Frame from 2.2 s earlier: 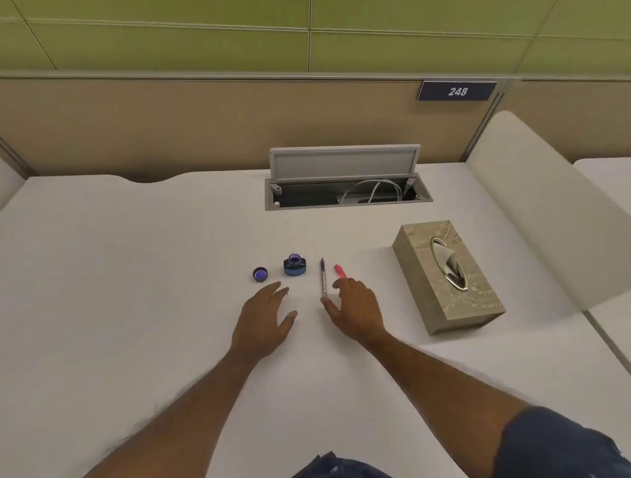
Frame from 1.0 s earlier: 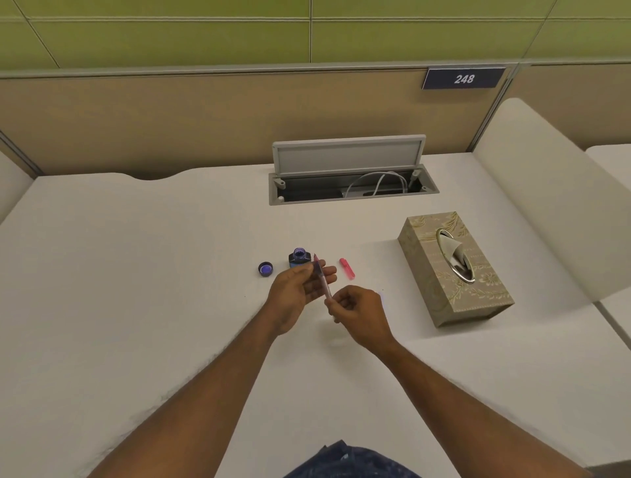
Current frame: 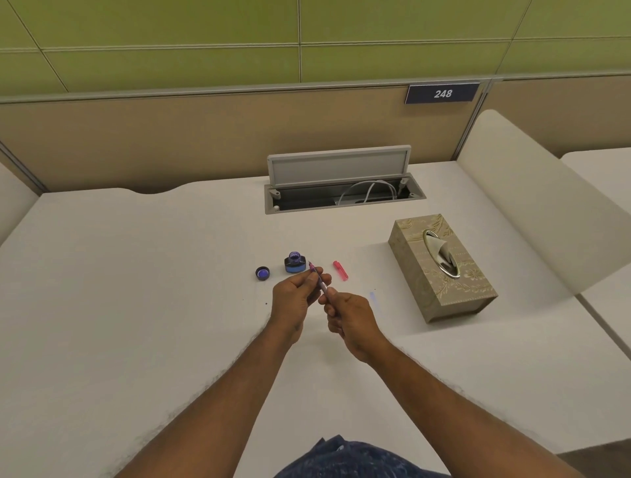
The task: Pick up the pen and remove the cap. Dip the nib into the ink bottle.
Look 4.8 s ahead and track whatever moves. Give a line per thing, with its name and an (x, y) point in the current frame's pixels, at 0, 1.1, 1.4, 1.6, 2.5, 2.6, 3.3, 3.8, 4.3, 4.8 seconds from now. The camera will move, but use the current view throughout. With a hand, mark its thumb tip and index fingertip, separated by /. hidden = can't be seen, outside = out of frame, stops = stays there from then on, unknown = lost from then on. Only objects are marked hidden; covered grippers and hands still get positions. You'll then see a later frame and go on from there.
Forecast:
metallic pink pen barrel: (326, 292) (326, 288) (329, 289) (329, 289) (329, 291) (329, 292) (332, 296) (346, 302) (354, 283) (355, 278)
left hand: (312, 276)/(321, 271) (319, 274)/(321, 269) (319, 273)/(321, 269) (320, 274)/(321, 269) (323, 273)/(318, 268) (323, 273)/(319, 267) (312, 265)/(313, 261) (301, 258)/(303, 255) (302, 261)/(305, 259) (301, 264)/(304, 261)
right hand: (330, 288)/(317, 304) (328, 284)/(321, 288) (323, 290)/(324, 290) (328, 284)/(321, 287) (323, 291)/(325, 290) (323, 289)/(326, 288) (330, 296)/(327, 295) (344, 306)/(344, 299) (354, 287)/(357, 290) (352, 281)/(359, 282)

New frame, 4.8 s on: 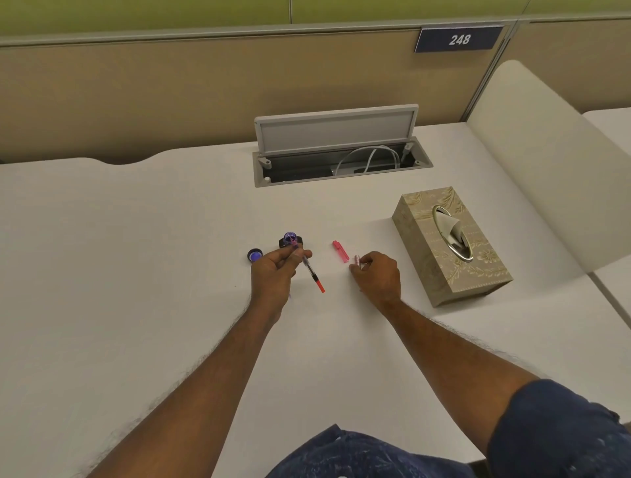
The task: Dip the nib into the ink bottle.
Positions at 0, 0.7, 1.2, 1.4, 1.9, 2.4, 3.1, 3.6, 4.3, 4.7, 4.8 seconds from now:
fountain pen with red-tipped converter: (309, 267) (310, 265) (308, 263) (308, 259) (310, 233) (308, 217) (295, 215) (291, 219) (290, 222) stops
left hand: (299, 250)/(301, 246) (301, 248)/(304, 246) (297, 247)/(302, 244) (295, 246)/(301, 245) (254, 213)/(256, 211) (299, 226)/(303, 217) (295, 220)/(296, 219) (289, 221)/(291, 219) (288, 230)/(289, 226) stops
right hand: (354, 264)/(361, 264) (352, 257)/(361, 254) (317, 278)/(313, 283) (321, 274)/(314, 276) (327, 242)/(324, 247) (320, 211)/(321, 213) (289, 199)/(294, 198) (290, 206)/(293, 206) (286, 208)/(287, 208) stops

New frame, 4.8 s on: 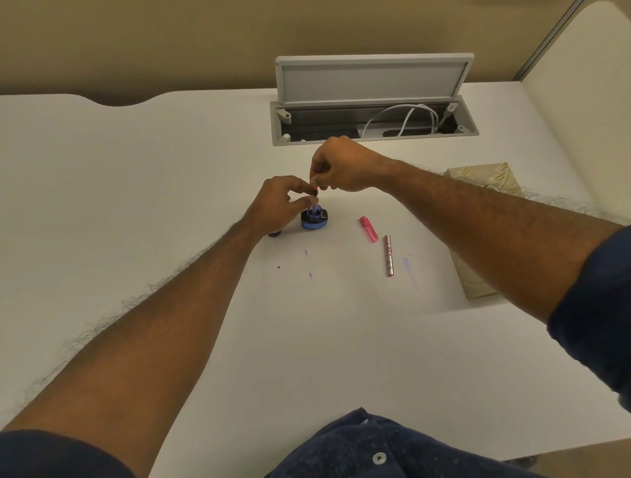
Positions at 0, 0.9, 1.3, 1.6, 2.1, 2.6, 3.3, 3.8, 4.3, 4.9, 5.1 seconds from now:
right hand: (314, 180)/(313, 179) (316, 173)/(315, 170) (315, 171)/(316, 169) (317, 175)/(316, 172) (314, 169)/(316, 167) (310, 172)/(316, 168) (315, 169)/(314, 167) (314, 171)/(314, 169) (315, 172)/(321, 169) (309, 169)/(321, 174) (306, 170)/(323, 174)

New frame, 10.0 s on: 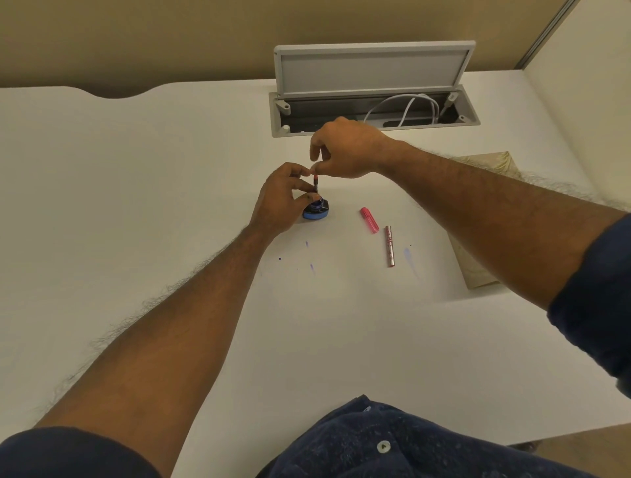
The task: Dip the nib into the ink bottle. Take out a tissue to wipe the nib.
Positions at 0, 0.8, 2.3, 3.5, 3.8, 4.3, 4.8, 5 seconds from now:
fountain pen with red-tipped converter: (315, 186) (316, 187) (316, 186) (322, 186) (327, 186) (333, 184) (349, 190) (353, 190)
left hand: (313, 196)/(312, 191) (313, 196)/(311, 191) (313, 195)/(312, 192) (318, 203)/(312, 183) (315, 212)/(303, 183) (313, 208)/(301, 181) (305, 217)/(290, 189) (313, 210)/(297, 197)
right hand: (310, 164)/(314, 158) (304, 163)/(314, 160) (317, 161)/(316, 160) (323, 178)/(326, 176) (329, 177)/(333, 177) (342, 175)/(342, 177) (362, 188)/(357, 192) (366, 193)/(360, 197)

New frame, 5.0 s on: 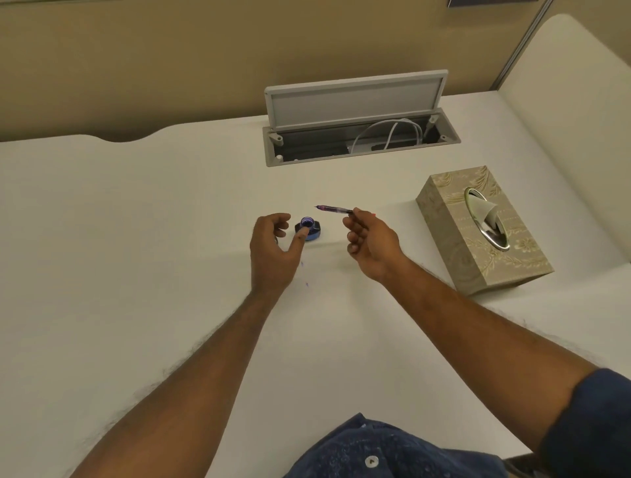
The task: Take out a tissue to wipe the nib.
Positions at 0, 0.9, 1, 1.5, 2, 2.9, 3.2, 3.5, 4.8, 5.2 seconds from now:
fountain pen with red-tipped converter: (341, 210) (386, 238) (390, 236) (410, 230) (418, 228) (413, 232) (406, 232) (395, 238) (364, 256) (366, 257)
white tissue: (484, 213) (484, 213) (484, 213) (484, 213) (488, 210) (507, 201) (509, 186) (470, 206) (357, 208) (360, 207)
left hand: (305, 230)/(289, 220) (377, 232)/(383, 233) (380, 229)/(382, 229) (402, 222)/(407, 223) (411, 219)/(412, 221) (408, 220)/(404, 219) (401, 219)/(397, 217) (390, 224)/(388, 222) (367, 237)/(369, 238) (369, 237)/(380, 248)
right hand: (353, 213)/(348, 216) (407, 254)/(391, 260) (425, 265)/(405, 272) (518, 243)/(511, 244) (495, 211)/(491, 195) (547, 188)/(529, 179) (537, 177)/(535, 181) (489, 201)/(492, 200) (391, 228)/(370, 219) (384, 227)/(368, 219)

